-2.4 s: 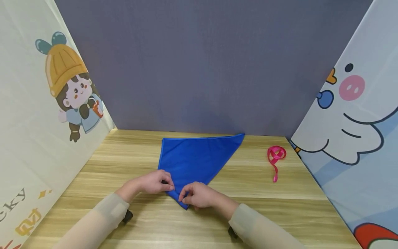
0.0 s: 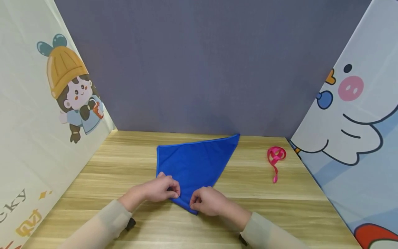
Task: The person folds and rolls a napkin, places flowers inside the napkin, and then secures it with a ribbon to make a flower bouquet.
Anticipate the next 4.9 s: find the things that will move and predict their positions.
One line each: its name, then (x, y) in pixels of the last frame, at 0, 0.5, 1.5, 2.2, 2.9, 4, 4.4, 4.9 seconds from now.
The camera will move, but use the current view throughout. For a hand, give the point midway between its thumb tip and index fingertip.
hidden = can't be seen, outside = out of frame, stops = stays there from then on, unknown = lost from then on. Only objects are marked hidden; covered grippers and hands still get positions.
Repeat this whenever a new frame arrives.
blue cloth napkin: (190, 168) (190, 168) (190, 170) (190, 171) (189, 173) (190, 173) (189, 174) (194, 177)
left hand: (179, 199) (179, 201) (179, 202) (180, 202) (182, 211) (182, 210) (185, 211) (195, 213)
right hand: (192, 210) (192, 210) (194, 212) (195, 212) (199, 221) (201, 215) (204, 218) (214, 219)

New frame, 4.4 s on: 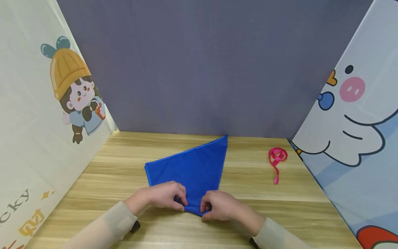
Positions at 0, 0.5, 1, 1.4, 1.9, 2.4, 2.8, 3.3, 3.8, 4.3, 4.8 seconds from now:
blue cloth napkin: (190, 175) (195, 178) (196, 178) (196, 178) (195, 177) (196, 177) (196, 177) (199, 178) stops
left hand: (186, 211) (196, 213) (196, 209) (195, 209) (195, 211) (196, 210) (201, 212) (204, 211) (202, 205) stops
right hand: (205, 219) (215, 220) (216, 215) (216, 212) (215, 215) (215, 214) (220, 210) (224, 210) (225, 206) (225, 205) (216, 205)

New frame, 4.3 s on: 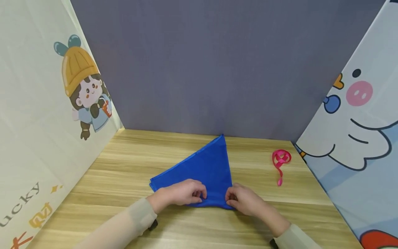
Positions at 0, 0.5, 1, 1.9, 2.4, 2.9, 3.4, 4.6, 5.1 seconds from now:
left hand: (205, 203) (204, 204) (201, 207) (201, 198) (201, 201) (201, 204) (201, 200) (203, 195) (205, 197)
right hand: (228, 204) (219, 204) (218, 207) (220, 200) (220, 200) (220, 202) (220, 201) (221, 195) (220, 196)

